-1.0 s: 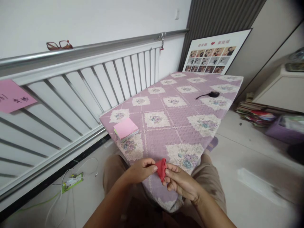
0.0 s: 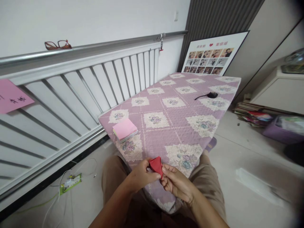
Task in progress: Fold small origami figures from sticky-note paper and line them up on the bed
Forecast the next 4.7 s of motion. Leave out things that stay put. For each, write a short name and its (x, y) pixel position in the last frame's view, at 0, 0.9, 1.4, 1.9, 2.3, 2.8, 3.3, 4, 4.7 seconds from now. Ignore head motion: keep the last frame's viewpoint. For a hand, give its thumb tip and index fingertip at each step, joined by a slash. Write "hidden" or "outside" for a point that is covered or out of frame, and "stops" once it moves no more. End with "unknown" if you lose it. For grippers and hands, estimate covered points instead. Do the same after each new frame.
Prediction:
red origami paper: (156, 166) (157, 170) (158, 170) (158, 167) (157, 168) (161, 171) (158, 176) stops
left hand: (159, 175)/(159, 164) (155, 170)/(154, 171) (154, 173)/(152, 173) (155, 170)/(152, 156) (157, 172)/(157, 171) (159, 176)/(160, 177) (157, 182)/(159, 183) (156, 172)/(157, 170) (154, 171)/(156, 170)
right hand: (161, 167)/(160, 171) (160, 168)/(162, 175) (160, 170)/(161, 176) (160, 167)/(162, 160) (159, 168)/(158, 165) (162, 161)/(164, 169) (159, 166)/(161, 171) (163, 165)/(160, 164) (165, 173)/(165, 173)

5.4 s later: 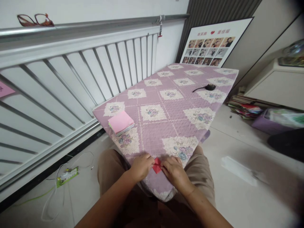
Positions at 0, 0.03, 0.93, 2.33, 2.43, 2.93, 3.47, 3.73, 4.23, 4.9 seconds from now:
left hand: (152, 164)/(153, 165) (152, 164)/(153, 165) (153, 176)/(157, 169) (153, 167)/(153, 165) (154, 167)/(152, 167) (153, 168)/(151, 169) (150, 171)/(149, 173) (150, 170)/(149, 172) (150, 168)/(147, 170) (153, 169)/(157, 166)
right hand: (161, 166)/(162, 168) (161, 166)/(162, 168) (164, 173)/(159, 168) (162, 167)/(161, 167) (162, 166)/(161, 168) (160, 166)/(158, 168) (160, 170)/(161, 171) (159, 167)/(161, 169) (159, 165)/(162, 169) (162, 167)/(159, 166)

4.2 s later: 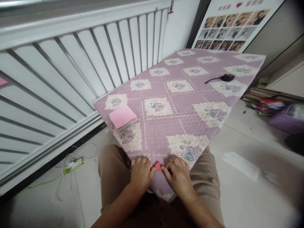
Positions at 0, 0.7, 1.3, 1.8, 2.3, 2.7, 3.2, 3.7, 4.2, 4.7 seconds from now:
left hand: (154, 167)/(150, 169) (157, 169)/(160, 166) (152, 179)/(156, 169) (149, 179)/(154, 170) (154, 170)/(154, 168) (154, 166)/(157, 166) (154, 161)/(157, 160) (150, 165)/(156, 167) (155, 170)/(157, 169) (156, 169)/(154, 166)
right hand: (163, 165)/(167, 170) (167, 168)/(163, 166) (158, 183)/(155, 170) (166, 183)/(160, 172) (163, 168)/(160, 167) (161, 167)/(159, 167) (161, 163)/(158, 163) (158, 169)/(156, 171) (158, 170)/(159, 173) (157, 167)/(159, 168)

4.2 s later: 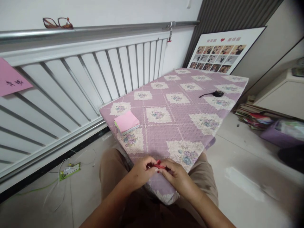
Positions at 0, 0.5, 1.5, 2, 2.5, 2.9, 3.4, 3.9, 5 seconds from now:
right hand: (159, 168)/(160, 171) (158, 164)/(160, 166) (161, 157)/(163, 165) (158, 158)/(160, 166) (159, 163)/(159, 165) (163, 169)/(160, 169) (161, 168)/(159, 167) (161, 169)/(159, 169) (161, 174)/(157, 172)

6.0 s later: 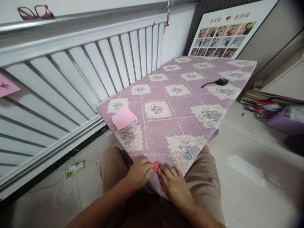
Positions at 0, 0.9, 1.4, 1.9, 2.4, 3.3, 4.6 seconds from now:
left hand: (151, 169)/(154, 167) (153, 168)/(155, 166) (156, 168)/(156, 170) (157, 173)/(158, 173) (156, 172)/(157, 174) (155, 168)/(153, 171) (154, 168)/(151, 167)
right hand: (161, 177)/(156, 170) (161, 170)/(159, 167) (160, 168)/(160, 169) (161, 172)/(162, 172) (160, 172)/(159, 172) (161, 166)/(164, 171) (165, 177)/(160, 168)

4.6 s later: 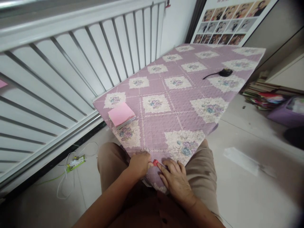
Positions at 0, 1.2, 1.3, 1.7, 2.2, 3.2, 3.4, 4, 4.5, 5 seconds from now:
red origami paper: (155, 163) (156, 165) (156, 165) (157, 162) (156, 157) (158, 160) (158, 160) (156, 160) (155, 160) (158, 152)
left hand: (152, 165)/(149, 164) (154, 165)/(154, 166) (154, 164)/(154, 165) (151, 160)/(153, 162) (147, 157)/(149, 157) (146, 164)/(151, 158) (149, 164)/(152, 161) (150, 162)/(153, 162) (151, 162)/(154, 162) (150, 154)/(153, 155)
right hand: (163, 173)/(158, 165) (159, 165)/(160, 168) (160, 164)/(160, 168) (162, 162)/(161, 166) (163, 158)/(163, 160) (171, 156)/(167, 154) (171, 154)/(168, 153) (160, 160)/(158, 160) (160, 158)/(156, 159) (179, 137)/(175, 133)

